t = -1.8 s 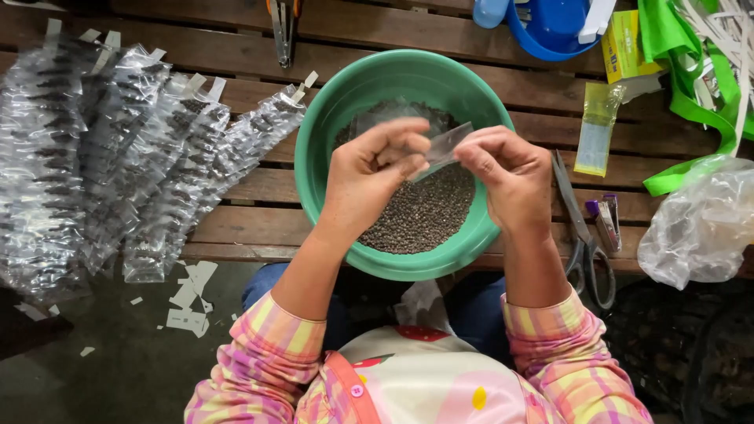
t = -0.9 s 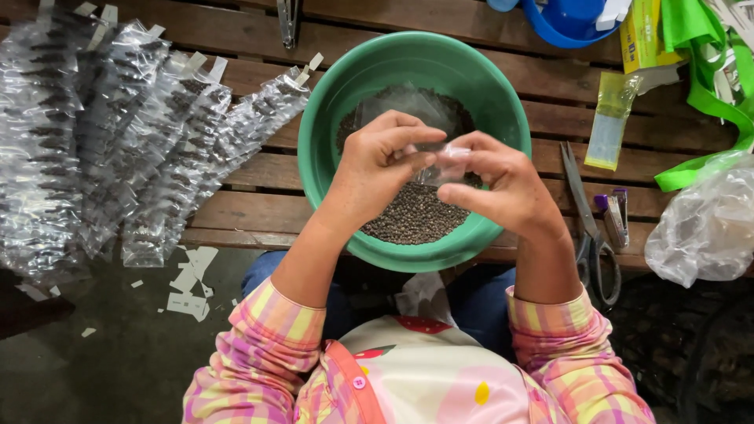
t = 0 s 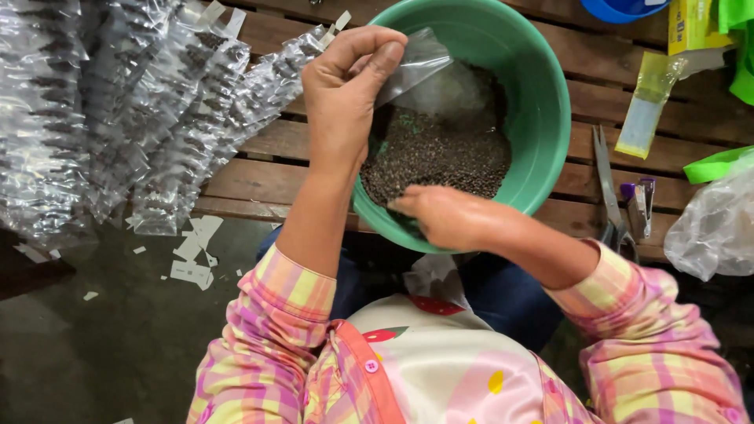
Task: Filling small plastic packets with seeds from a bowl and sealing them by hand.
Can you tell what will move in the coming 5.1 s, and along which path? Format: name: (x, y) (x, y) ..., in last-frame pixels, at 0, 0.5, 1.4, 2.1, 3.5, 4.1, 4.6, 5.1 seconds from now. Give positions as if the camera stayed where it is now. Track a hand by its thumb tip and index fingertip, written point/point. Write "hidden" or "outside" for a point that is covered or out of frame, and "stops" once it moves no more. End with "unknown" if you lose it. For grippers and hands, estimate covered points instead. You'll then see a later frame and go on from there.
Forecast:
small clear plastic packet: (412, 65) (407, 65) (439, 103) (456, 125) (456, 111) (463, 126) (458, 121) (469, 131)
left hand: (397, 47)/(400, 45) (391, 48)/(392, 40) (434, 80)/(436, 74) (463, 112)/(466, 104) (447, 96)/(451, 91) (455, 109)/(461, 105) (446, 110)/(445, 110) (457, 121)/(455, 119)
right hand: (430, 222)/(388, 205) (397, 208)/(381, 183) (489, 117)/(486, 107) (461, 162)/(455, 121) (452, 152)/(447, 146) (491, 120)/(488, 106) (463, 174)/(477, 168) (539, 101)/(538, 95)

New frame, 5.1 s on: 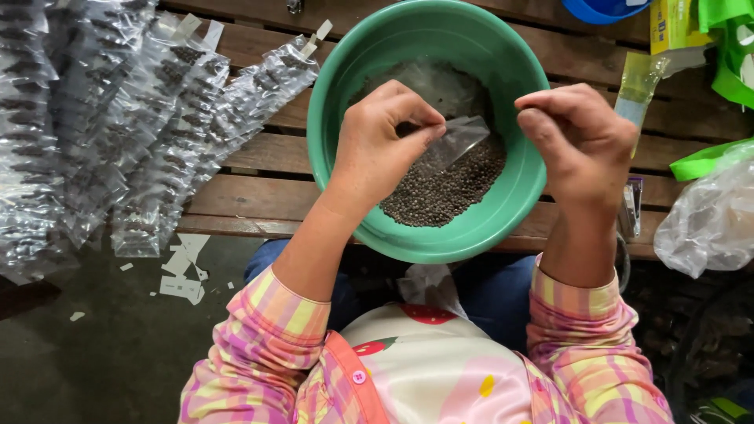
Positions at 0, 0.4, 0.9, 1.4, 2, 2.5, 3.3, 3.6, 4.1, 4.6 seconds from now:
small clear plastic packet: (455, 140) (461, 140) (458, 139) (480, 122) (485, 118) (476, 120) (467, 121) stops
left hand: (443, 130)/(441, 128) (447, 128)/(448, 128) (445, 132)/(458, 114) (464, 139)/(460, 140) (453, 146)/(458, 138) (453, 150)/(456, 146) (460, 160)/(463, 151) (453, 152)/(463, 146) (458, 150)/(460, 142) (449, 125)/(452, 119)
right hand: (524, 108)/(523, 101) (481, 140)/(489, 130) (468, 140)/(474, 136) (473, 137)/(502, 83) (483, 127)/(515, 93) (475, 132)/(503, 100) (469, 135)/(495, 106) (463, 137)/(488, 100) (460, 140)/(483, 106) (463, 136)/(490, 98)

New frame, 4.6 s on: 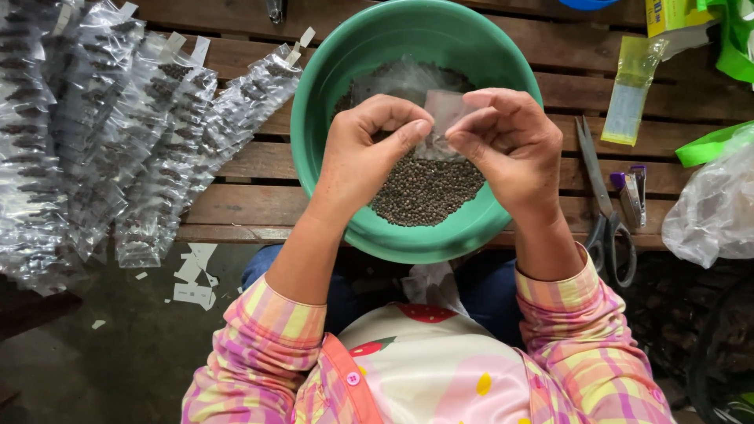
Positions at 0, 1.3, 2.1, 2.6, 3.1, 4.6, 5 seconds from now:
small clear plastic packet: (444, 122) (448, 132) (449, 124) (446, 123) (430, 120) (441, 142) (445, 151)
left hand: (428, 124)/(431, 117) (423, 139)/(421, 140) (426, 133)/(422, 134) (418, 130)/(420, 131) (404, 137)/(403, 134) (414, 153)/(415, 153) (422, 158)/(420, 160)
right hand: (447, 134)/(470, 94) (504, 120)/(520, 110) (477, 134)/(478, 127) (439, 182)/(439, 176) (493, 123)/(468, 104) (489, 137)/(469, 126) (464, 144)/(447, 136)

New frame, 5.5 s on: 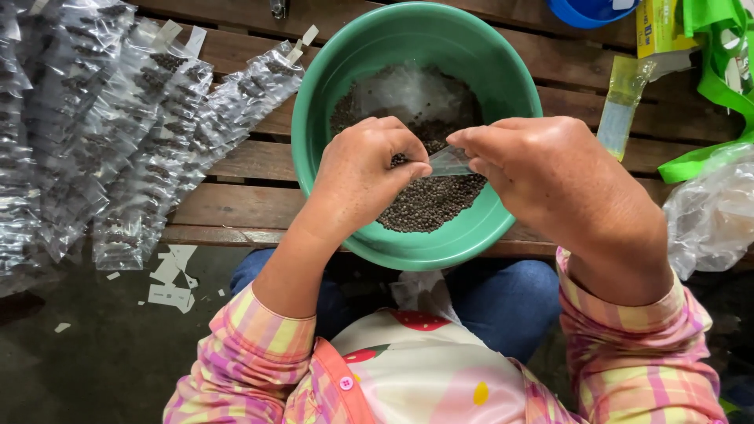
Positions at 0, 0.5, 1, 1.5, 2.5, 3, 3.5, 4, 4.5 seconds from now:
small clear plastic packet: (449, 163) (446, 153) (450, 148) (448, 168) (449, 176) (459, 172) (477, 179) (473, 168) (441, 153)
left hand: (425, 169)/(423, 171) (427, 156)/(426, 156) (438, 156)/(442, 149) (438, 142)/(444, 120) (459, 155)/(460, 160) (445, 151)/(461, 155) (392, 118)/(406, 123) (453, 150)/(463, 147) (426, 142)/(424, 141)
right hand: (488, 157)/(456, 142) (460, 196)/(456, 153) (445, 159)/(450, 147) (451, 155)/(453, 174) (467, 152)/(464, 151) (459, 152)/(460, 156) (487, 169)/(486, 174) (473, 154)/(477, 156) (477, 156)/(478, 159)

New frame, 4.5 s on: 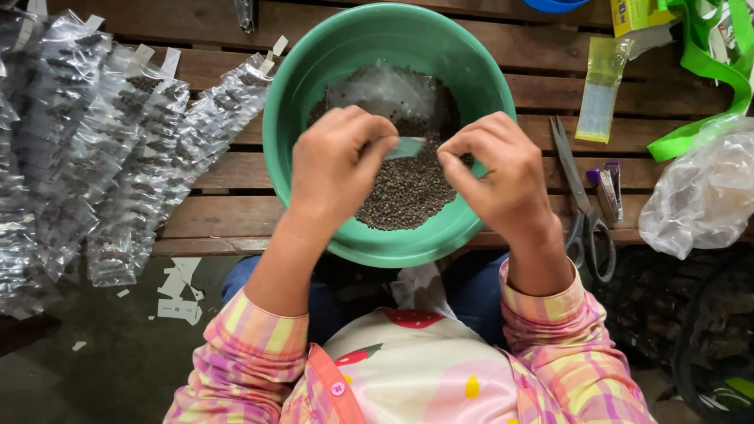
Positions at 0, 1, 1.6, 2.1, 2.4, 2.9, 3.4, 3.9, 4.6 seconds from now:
small clear plastic packet: (403, 147) hidden (435, 144) (435, 144) (435, 144) hidden hidden hidden hidden
stack of empty clear packets: (384, 94) (384, 94) (384, 94) (361, 103) (349, 130) (344, 211) stops
small clear plastic packet: hidden hidden hidden hidden hidden hidden hidden (353, 118) (405, 129)
left hand: (394, 137)/(391, 137) (322, 94)/(327, 98) (333, 100)/(338, 103) (330, 103)/(336, 104) (328, 103)/(334, 104) (330, 102)/(337, 103) (329, 102)/(335, 92) (325, 89)/(333, 65) (377, 168)/(368, 110)
right hand: (444, 147)/(445, 151) (440, 94)/(439, 78) (469, 107)/(447, 92) (388, 94)/(381, 66) (390, 96)/(393, 83) (384, 129)/(379, 126) (346, 119)/(355, 119) (369, 101)/(377, 100) (437, 106)/(443, 106)

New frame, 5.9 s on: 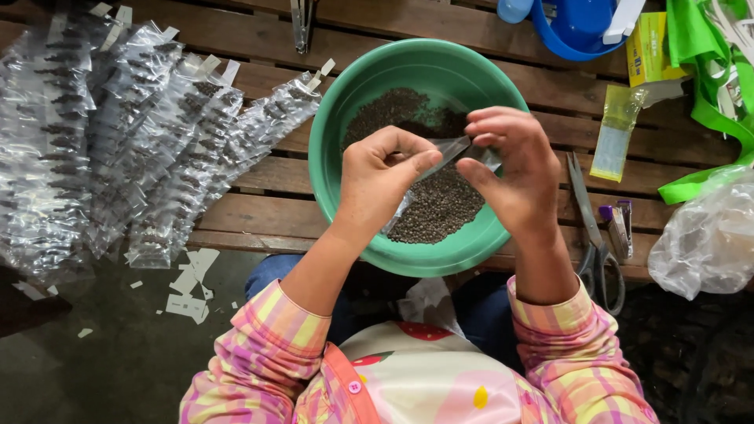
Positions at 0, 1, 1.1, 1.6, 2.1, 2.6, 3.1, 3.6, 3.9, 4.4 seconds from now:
small clear plastic packet: (439, 157) (456, 145) (453, 155) (440, 178) (426, 145) (443, 159) (449, 168) (452, 161) (451, 169) (457, 175)
left hand: (440, 157)/(432, 149) (430, 150)/(443, 117) (430, 149)/(446, 129) (443, 154)/(447, 156) (409, 127)/(420, 129) (414, 140)/(420, 147) (423, 149)/(424, 158) (425, 154)/(418, 158) (426, 150)/(423, 161) (452, 194)/(452, 174)
right hand: (456, 157)/(482, 124) (461, 162)/(456, 147) (462, 159)/(453, 152) (451, 186)/(445, 170) (438, 171)/(434, 168) (459, 190)/(452, 189) (472, 149)/(481, 142) (500, 146)/(506, 149) (488, 152)/(494, 128) (456, 172)/(482, 137)

